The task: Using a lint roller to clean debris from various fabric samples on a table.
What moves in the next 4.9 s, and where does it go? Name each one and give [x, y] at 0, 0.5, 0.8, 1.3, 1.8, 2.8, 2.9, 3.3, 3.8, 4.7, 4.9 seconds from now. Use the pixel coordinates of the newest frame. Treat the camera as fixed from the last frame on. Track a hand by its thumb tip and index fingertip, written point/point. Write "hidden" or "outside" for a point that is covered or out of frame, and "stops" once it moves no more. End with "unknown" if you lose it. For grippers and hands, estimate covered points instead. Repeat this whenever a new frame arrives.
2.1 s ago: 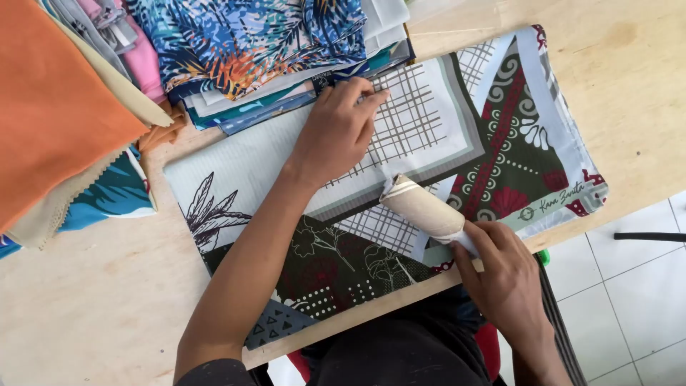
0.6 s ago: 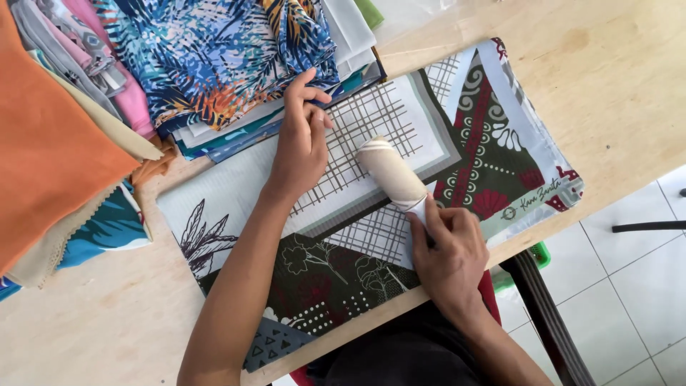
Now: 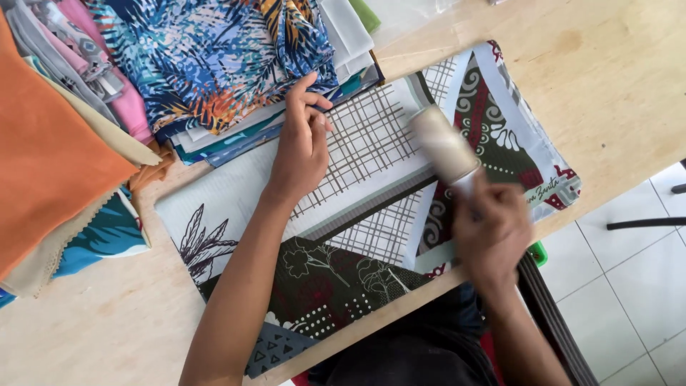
lint roller with white handle: [452, 159] [497, 150] [426, 195] [435, 191] [449, 175] [498, 139] [493, 142] [488, 141] [452, 169] [481, 196] [464, 204]
left hand: [316, 115]/[314, 78] [316, 114]/[317, 75] [319, 114]/[317, 74] [316, 114]/[316, 72] [317, 115]/[315, 75] [322, 118]/[322, 80] [321, 118]/[321, 79] [321, 118]/[321, 81] [327, 119]/[332, 85] [324, 123]/[338, 92] [330, 125]/[350, 106]
right hand: [461, 192]/[475, 176] [507, 185]/[520, 167] [443, 227]/[460, 206] [448, 225]/[468, 204] [460, 203]/[474, 190] [500, 170]/[520, 160] [495, 178]/[514, 168] [491, 175]/[512, 169] [460, 203]/[479, 190] [493, 224]/[512, 215] [480, 232]/[494, 214]

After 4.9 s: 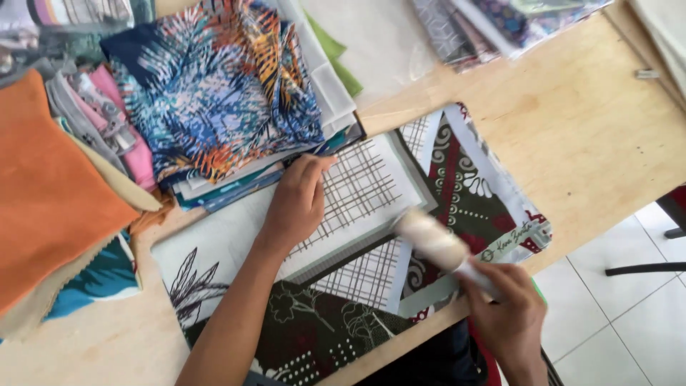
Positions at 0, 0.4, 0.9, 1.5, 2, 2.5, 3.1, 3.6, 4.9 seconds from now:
lint roller with white handle: [445, 249] [451, 277] [483, 262] [491, 267] [593, 233] [569, 241] [443, 205] [441, 146] [446, 133]
left hand: [318, 177]/[337, 161] [321, 180]/[338, 160] [325, 182]/[343, 168] [326, 183]/[344, 171] [328, 183]/[347, 171] [331, 185]/[350, 177] [326, 184]/[343, 165] [327, 183]/[344, 162] [335, 188]/[342, 170]
right hand: [462, 277]/[473, 259] [466, 299]/[477, 281] [494, 287]/[505, 272] [509, 289]/[521, 282] [607, 264]/[616, 266] [581, 275]/[592, 274] [452, 236]/[468, 219] [455, 181]/[468, 167] [460, 171]/[476, 177]

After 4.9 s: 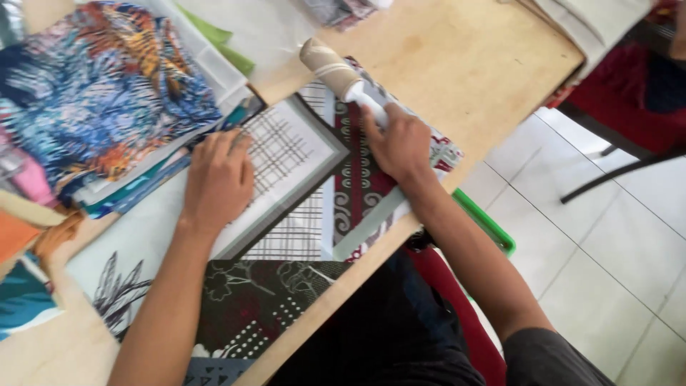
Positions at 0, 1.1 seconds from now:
right hand: [364, 114]/[383, 118] [376, 107]/[394, 121]

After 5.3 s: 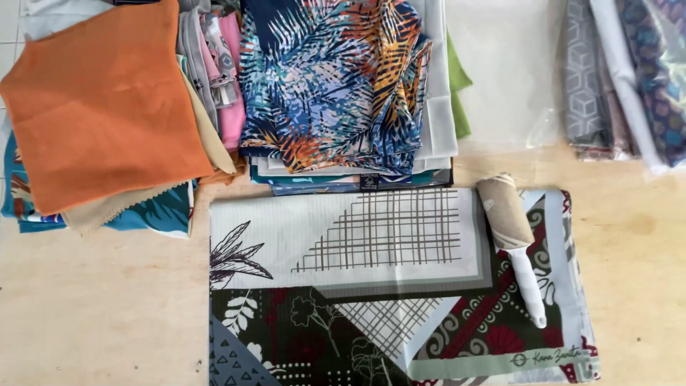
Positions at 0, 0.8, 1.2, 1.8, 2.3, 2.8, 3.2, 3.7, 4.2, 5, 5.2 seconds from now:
lint roller with white handle: [513, 238] [513, 238] [516, 232] [577, 228] [594, 231] [574, 226] [562, 225] [555, 221] [561, 222] [543, 214] [541, 220]

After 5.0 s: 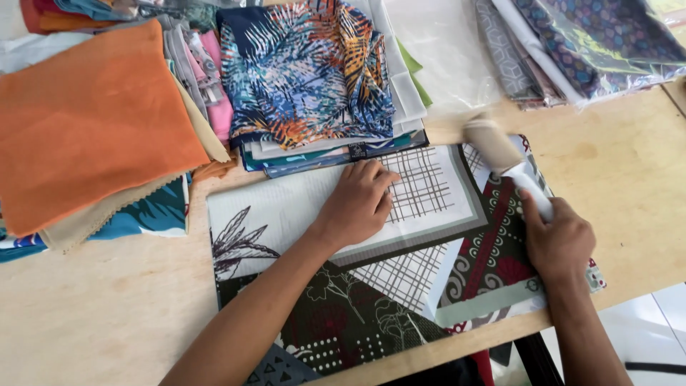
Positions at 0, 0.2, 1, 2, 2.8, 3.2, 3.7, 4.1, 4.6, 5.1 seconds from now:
lint roller with white handle: [507, 161] [507, 164] [502, 161] [529, 155] [525, 194] [496, 214] [511, 199] [499, 205] [511, 195] [519, 186]
right hand: [525, 195]/[542, 220] [530, 198]/[543, 214] [521, 198]/[540, 211] [546, 190]/[555, 212] [549, 226]/[561, 243] [528, 244]/[542, 237] [544, 228]/[557, 241] [529, 238]/[547, 248] [539, 227]/[559, 246] [545, 219]/[562, 240]

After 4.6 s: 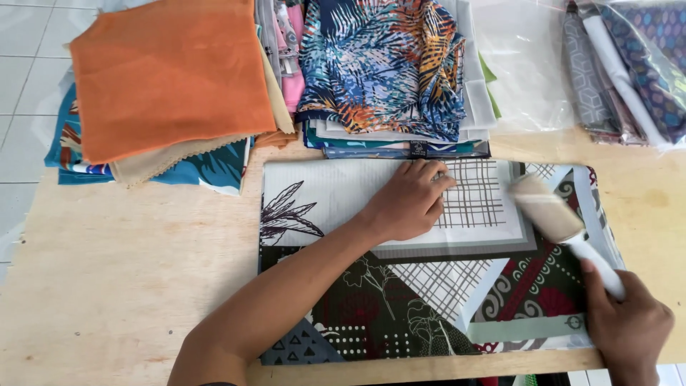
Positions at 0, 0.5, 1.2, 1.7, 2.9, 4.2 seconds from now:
lint roller with white handle: [563, 226] [572, 219] [583, 224] [583, 216] [619, 207] [646, 282]
right hand: [588, 265]/[605, 289] [594, 258]/[608, 283] [611, 269]/[611, 278] [602, 269]/[614, 278] [638, 261]/[631, 297] [656, 348]/outside

